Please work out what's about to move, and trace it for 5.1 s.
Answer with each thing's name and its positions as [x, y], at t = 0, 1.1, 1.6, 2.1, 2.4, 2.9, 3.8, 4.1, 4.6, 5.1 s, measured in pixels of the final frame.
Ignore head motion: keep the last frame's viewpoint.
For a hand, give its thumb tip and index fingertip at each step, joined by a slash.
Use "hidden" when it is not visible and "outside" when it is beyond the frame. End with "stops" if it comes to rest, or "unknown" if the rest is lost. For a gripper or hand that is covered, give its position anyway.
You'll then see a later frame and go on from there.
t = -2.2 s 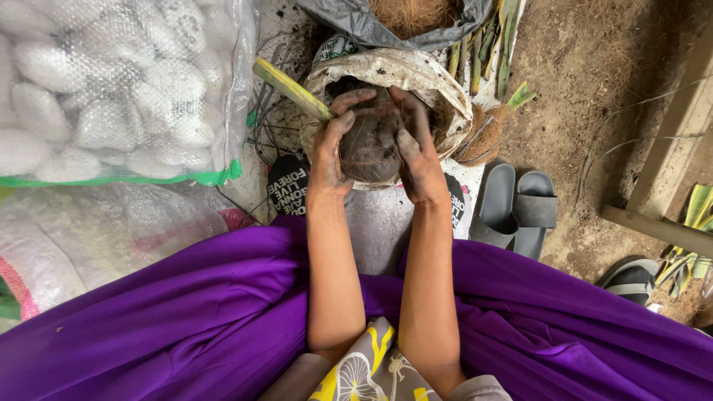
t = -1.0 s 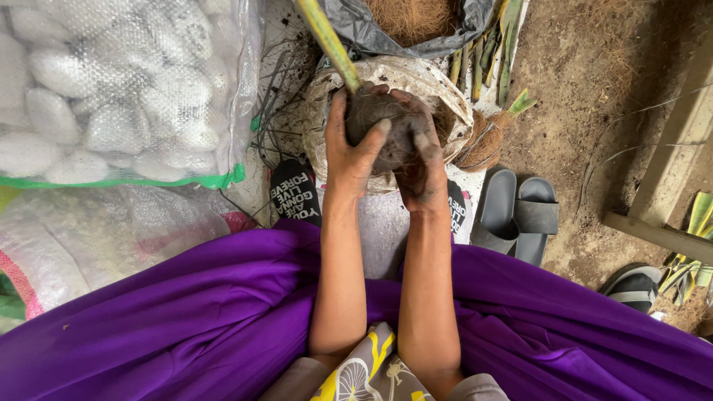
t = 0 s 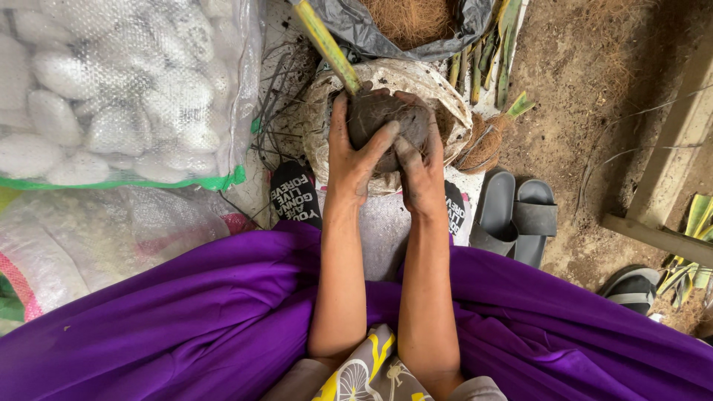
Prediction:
soil ball with snake plant leaf: [384, 129] [392, 134] [386, 135] [391, 137] [385, 139] [386, 126] [377, 124] [384, 127] [393, 134] [401, 139]
left hand: [391, 129]/[367, 92] [404, 145]/[387, 98] [393, 135]/[374, 91] [388, 136]/[366, 97] [382, 133]/[369, 97] [390, 132]/[364, 88] [389, 135]/[360, 87] [393, 137]/[367, 90] [400, 134]/[372, 94] [406, 137]/[372, 105]
right hand: [401, 140]/[413, 102] [422, 138]/[414, 108] [412, 142]/[410, 104] [412, 136]/[412, 111] [416, 133]/[407, 115] [402, 139]/[411, 89] [406, 139]/[402, 92] [419, 137]/[412, 102] [420, 127]/[415, 103] [438, 124]/[441, 100]

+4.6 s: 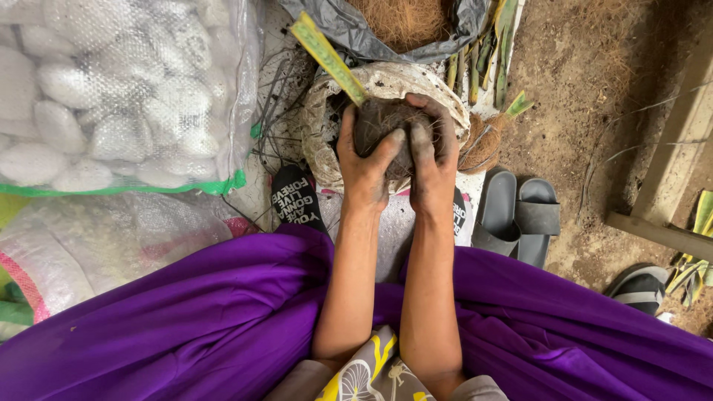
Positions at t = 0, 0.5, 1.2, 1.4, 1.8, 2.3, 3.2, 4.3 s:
soil ball with snake plant leaf: [392, 136] [400, 141] [411, 143] [400, 143] [392, 145] [390, 148] [395, 146] [400, 145]
left hand: [399, 136]/[371, 97] [406, 139]/[371, 108] [421, 147]/[402, 111] [406, 136]/[387, 105] [381, 132]/[374, 105] [378, 128]/[380, 110] [377, 137]/[389, 110] [383, 137]/[395, 103]
right hand: [418, 128]/[414, 105] [437, 125]/[440, 101] [488, 118]/[439, 95] [429, 151]/[424, 97] [400, 167]/[407, 105] [393, 155]/[401, 106] [394, 137]/[404, 101] [418, 128]/[423, 101]

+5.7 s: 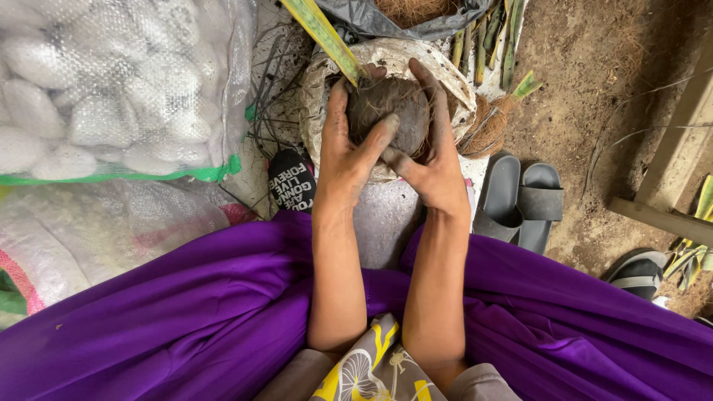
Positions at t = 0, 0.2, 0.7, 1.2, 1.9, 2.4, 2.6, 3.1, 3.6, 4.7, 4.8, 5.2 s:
soil ball with snake plant leaf: [388, 116] [382, 114] [383, 111] [380, 111] [379, 119] [389, 134] [395, 133] [415, 146] [406, 125] [409, 139] [407, 128] [401, 144]
left hand: [395, 124]/[366, 75] [380, 112]/[362, 78] [390, 125]/[356, 72] [388, 126]/[354, 74] [383, 128]/[353, 72] [376, 108]/[372, 94] [403, 117]/[401, 103] [423, 142]/[425, 115] [428, 126]/[396, 78] [420, 132]/[404, 85] [398, 112]/[395, 74] [392, 125]/[397, 103]
right hand: [385, 156]/[419, 76] [377, 148]/[411, 71] [401, 146]/[416, 73] [404, 143]/[411, 81] [400, 139]/[405, 93] [413, 122]/[403, 92] [433, 103]/[430, 86] [476, 114]/[409, 85] [450, 117]/[428, 86] [458, 128]/[417, 99] [459, 129]/[423, 87] [472, 114]/[431, 70]

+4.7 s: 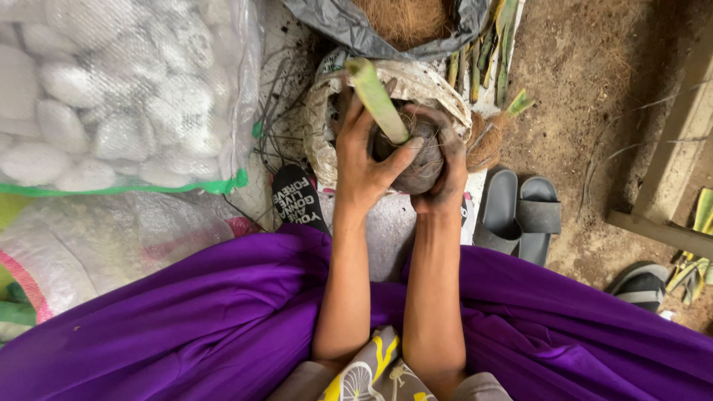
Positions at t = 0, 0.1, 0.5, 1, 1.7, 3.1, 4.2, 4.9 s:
soil ball with snake plant leaf: [409, 154] [407, 143] [401, 159] [405, 160] [401, 166] [401, 163] [394, 146] [389, 145]
left hand: [419, 147]/[403, 103] [398, 128]/[394, 92] [392, 140]/[396, 120] [405, 138]/[417, 121] [386, 148]/[408, 133] [392, 144]/[411, 133] [393, 142]/[379, 102] [387, 141]/[381, 101]
right hand: [456, 143]/[416, 116] [457, 144]/[421, 105] [469, 129]/[429, 89] [445, 126]/[424, 119] [477, 125]/[399, 104] [464, 126]/[404, 117] [415, 156]/[412, 101] [425, 137]/[412, 107]

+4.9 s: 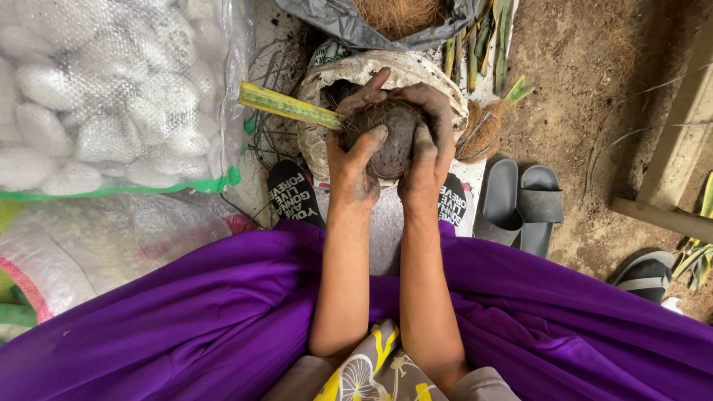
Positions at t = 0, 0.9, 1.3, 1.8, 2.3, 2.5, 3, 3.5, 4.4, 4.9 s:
soil ball with snake plant leaf: [384, 138] [385, 154] [386, 139] [368, 136] [381, 135] [383, 136] [381, 152] [384, 149] [383, 138] [400, 151]
left hand: [382, 134]/[375, 93] [383, 158]/[384, 102] [366, 117]/[357, 98] [341, 113]/[334, 101] [389, 126]/[366, 98] [390, 130]/[376, 102] [374, 125]/[389, 131] [368, 128]/[383, 129] [394, 125]/[387, 104] [413, 141]/[409, 125]
right hand: [421, 129]/[407, 98] [409, 145]/[402, 88] [401, 145]/[399, 85] [368, 155]/[377, 95] [426, 115]/[404, 82] [432, 109]/[411, 82] [417, 131]/[405, 84] [393, 149]/[389, 90] [429, 108]/[411, 86] [447, 113]/[396, 96]

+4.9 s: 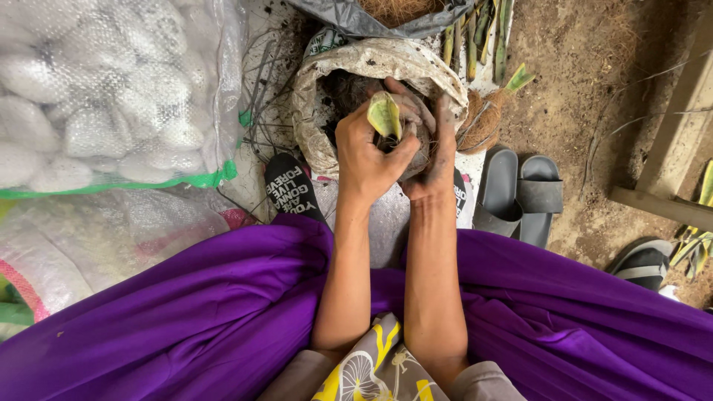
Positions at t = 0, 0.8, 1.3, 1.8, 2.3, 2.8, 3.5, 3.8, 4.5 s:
soil ball with snake plant leaf: [399, 143] [386, 128] [407, 143] [416, 146] [392, 130] [414, 143] [381, 136] [397, 142] [384, 147]
left hand: [412, 132]/[408, 116] [378, 109]/[372, 88] [419, 134]/[415, 94] [438, 146]/[426, 81] [385, 111]/[384, 82] [422, 142]/[394, 67] [365, 111]/[380, 84] [403, 128]/[382, 63] [372, 130]/[389, 111]
right hand: [447, 103]/[394, 86] [460, 118]/[405, 78] [470, 105]/[412, 69] [463, 112]/[425, 103] [433, 112]/[409, 76] [463, 114]/[407, 86] [423, 115]/[409, 58] [451, 104]/[385, 86] [453, 115]/[402, 73]

